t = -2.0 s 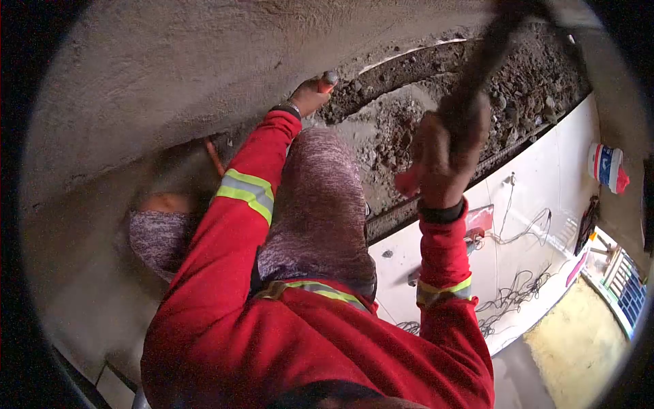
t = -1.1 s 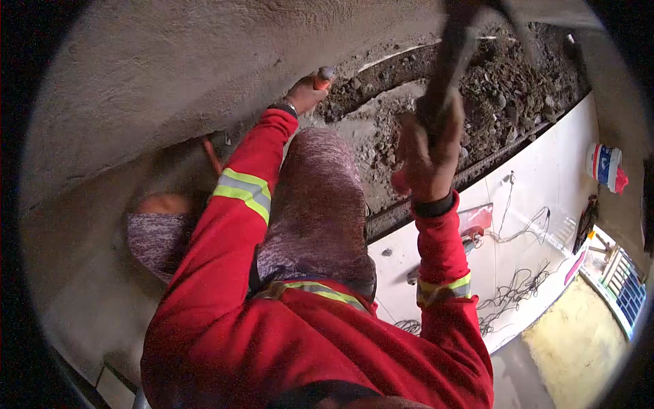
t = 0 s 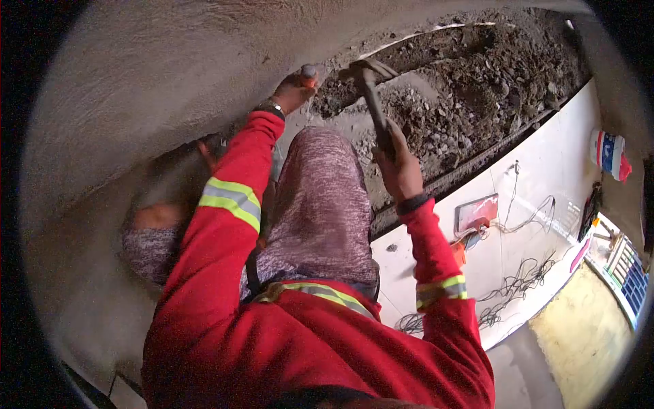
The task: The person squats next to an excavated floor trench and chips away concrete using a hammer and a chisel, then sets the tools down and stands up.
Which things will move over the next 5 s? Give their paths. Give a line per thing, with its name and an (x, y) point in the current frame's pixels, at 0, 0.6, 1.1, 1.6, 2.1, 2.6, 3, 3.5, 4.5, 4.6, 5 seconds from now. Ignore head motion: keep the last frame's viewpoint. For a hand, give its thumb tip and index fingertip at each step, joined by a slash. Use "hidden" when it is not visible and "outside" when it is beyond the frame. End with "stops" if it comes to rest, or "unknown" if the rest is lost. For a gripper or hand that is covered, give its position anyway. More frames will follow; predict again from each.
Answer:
claw hammer with red and black handle: (378, 118) (395, 196) (390, 173) (340, 123) (343, 129) (340, 124) (359, 125) (390, 117) (389, 140) (391, 135) (386, 155)
chisel with orange handle: (307, 81) (263, 118) (269, 104) (267, 118) (264, 119) (270, 119) (267, 120) (275, 115) (294, 104) (302, 107) (280, 126)
left hand: (315, 88)/(313, 82) (264, 113)/(262, 108) (283, 107)/(281, 102) (277, 120)/(273, 115) (273, 122)/(270, 114) (279, 126)/(278, 119) (276, 126)/(274, 119) (285, 118)/(280, 111) (311, 109)/(306, 105) (313, 113)/(308, 110) (295, 130)/(290, 127)
right hand: (380, 150)/(394, 121) (384, 213)/(395, 200) (381, 192)/(393, 176) (349, 150)/(355, 127) (353, 156)/(354, 136) (350, 143)/(351, 126) (359, 145)/(367, 127) (386, 139)/(395, 122) (383, 158)/(387, 147) (385, 154)/(390, 142) (380, 171)/(393, 161)

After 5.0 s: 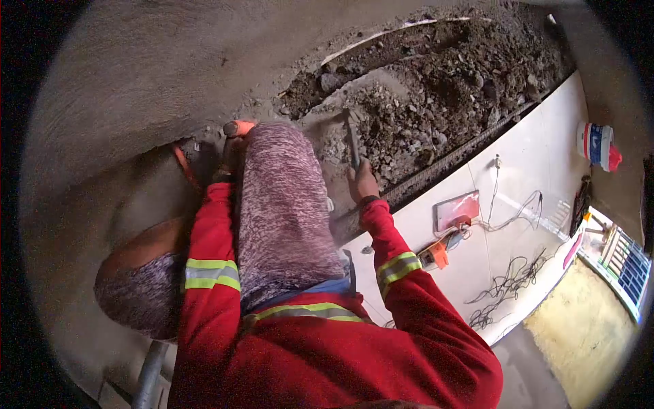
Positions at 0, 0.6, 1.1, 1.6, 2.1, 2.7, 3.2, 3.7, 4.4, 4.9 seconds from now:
claw hammer with red and black handle: (355, 153) (347, 167) (435, 256) (320, 247) (264, 217) (260, 209) (255, 206) (253, 216) (280, 231) (285, 229)
chisel with orange handle: (244, 128) (209, 120) (249, 112) (271, 129) (266, 134) (278, 131) (274, 132) (280, 126) stops
left hand: (259, 131)/(254, 129) (222, 128)/(221, 115) (265, 123)/(265, 107) (285, 137)/(290, 122) (281, 139)/(288, 124) (289, 140)/(295, 128) (287, 138)/(294, 122) (289, 131)/(295, 119) (287, 140)/(295, 124) (286, 140)/(293, 126)
right hand: (349, 170)/(363, 160) (340, 182)/(348, 170) (399, 271)/(420, 256) (290, 255)/(313, 241) (234, 222)/(258, 214) (251, 219)/(268, 213) (247, 214)/(265, 207) (252, 225)/(268, 215) (258, 240)/(286, 233) (265, 232)/(285, 226)

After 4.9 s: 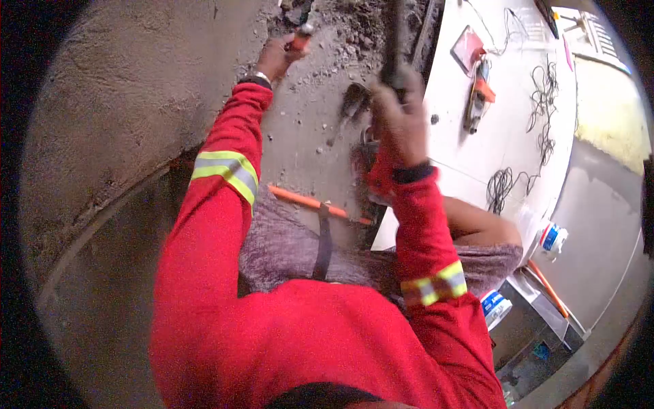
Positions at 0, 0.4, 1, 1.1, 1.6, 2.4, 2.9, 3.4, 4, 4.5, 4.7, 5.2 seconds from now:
claw hammer with red and black handle: (394, 70) (354, 89) (358, 85) (406, 57) (425, 64) (418, 68) (469, 57) (507, 65) (396, 74) (396, 78) (322, 101) (336, 95)
chisel with orange handle: (297, 42) (296, 42) (300, 45) (300, 43) (301, 45) (299, 45) (297, 47) (294, 51) (284, 57) stops
left hand: (307, 57)/(302, 46) (305, 53)/(298, 41) (310, 52)/(307, 39) (311, 54)/(307, 41) (310, 52)/(306, 41) (309, 52)/(303, 47) (307, 55)/(303, 45) (300, 58)/(299, 49) (252, 38)/(258, 26) (210, 12)/outside (191, 20)/outside (218, 29)/(224, 4)
right hand: (379, 88)/(389, 73) (343, 110)/(356, 91) (352, 104)/(369, 76) (381, 89)/(400, 60) (401, 79)/(413, 59) (383, 80)/(401, 67) (387, 82)/(400, 66) (427, 64)/(430, 67) (379, 82)/(390, 73) (374, 85)/(388, 69) (323, 127)/(336, 100) (329, 127)/(345, 102)

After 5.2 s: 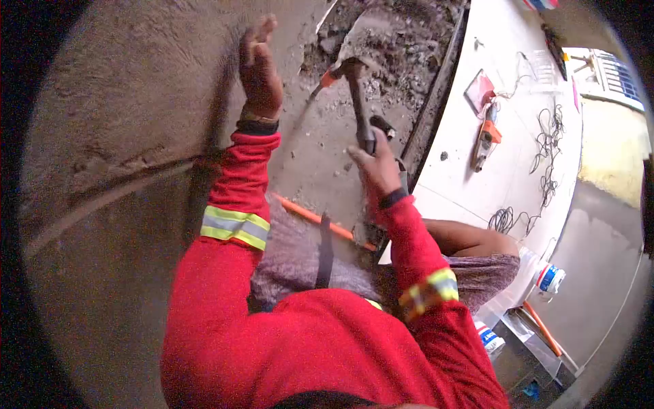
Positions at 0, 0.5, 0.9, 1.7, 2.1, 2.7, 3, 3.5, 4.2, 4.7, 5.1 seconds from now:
claw hammer with red and black handle: (363, 125) (417, 210) (412, 209) (403, 210) (398, 214) (395, 216) (392, 214) (394, 202) (365, 120) (379, 118) (390, 134)
chisel with orange handle: (325, 82) (344, 63) (327, 116) (308, 131) (317, 107) (308, 90) (324, 111) (307, 69) (319, 76) (320, 79) (323, 132)
left hand: (278, 47)/(281, 25) (355, 62)/(351, 60) (360, 133)/(350, 135) (309, 146)/(307, 129) (325, 110)/(323, 101) (313, 98)/(315, 90) (331, 127)/(330, 126) (311, 74)/(305, 61) (328, 82)/(327, 72) (325, 86)/(324, 78) (332, 142)/(331, 141)
right hand: (354, 153)/(369, 133) (404, 235)/(412, 215) (400, 232)/(405, 215) (394, 231)/(399, 214) (386, 235)/(393, 215) (383, 235)/(392, 216) (382, 234)/(393, 213) (384, 224)/(394, 204) (354, 140)/(372, 121) (358, 132)/(377, 117) (374, 152)/(389, 139)

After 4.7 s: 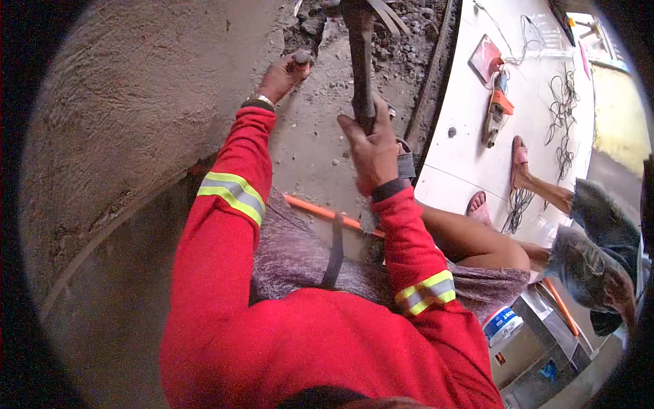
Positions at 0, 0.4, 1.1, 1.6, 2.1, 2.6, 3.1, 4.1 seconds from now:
claw hammer with red and black handle: (364, 102) (382, 118) (372, 131) (365, 135) (345, 126) (332, 121) (328, 119) (340, 130)
chisel with orange handle: (301, 64) (315, 119) (312, 103) (277, 65) (273, 69) (281, 69) (286, 68) (289, 66)
left hand: (308, 72)/(306, 62) (325, 128)/(324, 128) (317, 110)/(316, 106) (286, 72)/(286, 63) (279, 79)/(282, 72) (289, 78)/(289, 68) stops
right hand: (341, 122)/(363, 100) (365, 140)/(382, 123) (361, 151)/(376, 134) (355, 153)/(367, 140) (333, 158)/(350, 130) (317, 152)/(340, 120) (319, 146)/(336, 121) (328, 153)/(346, 131)

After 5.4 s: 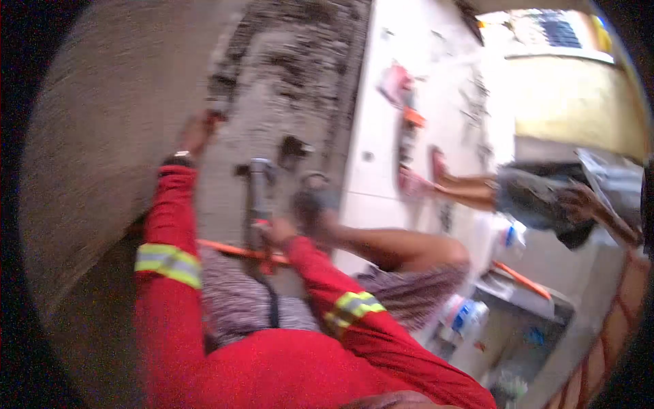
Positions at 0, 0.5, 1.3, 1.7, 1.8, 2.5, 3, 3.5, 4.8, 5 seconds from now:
claw hammer with red and black handle: (263, 210) (257, 217) (258, 210) (265, 188) (266, 177) (258, 155) (263, 141) (272, 130) (261, 128) (302, 95)
chisel with orange handle: (213, 118) (220, 113) (197, 112) (202, 109) (203, 110) (199, 113) (219, 109) stops
left hand: (217, 122)/(219, 115) (220, 124)/(221, 113) (207, 120)/(203, 113) (210, 116)/(210, 107) (213, 120)/(212, 111) (214, 120)/(211, 111) (229, 120)/(225, 106) stops
right hand: (257, 223)/(266, 215) (241, 107)/(272, 63) (251, 224)/(261, 212) (256, 200)/(262, 193) (258, 193)/(265, 180) (250, 173)/(263, 160) (252, 162)/(267, 148) (256, 155)/(271, 139) (253, 151)/(269, 132) (265, 135)/(277, 118)

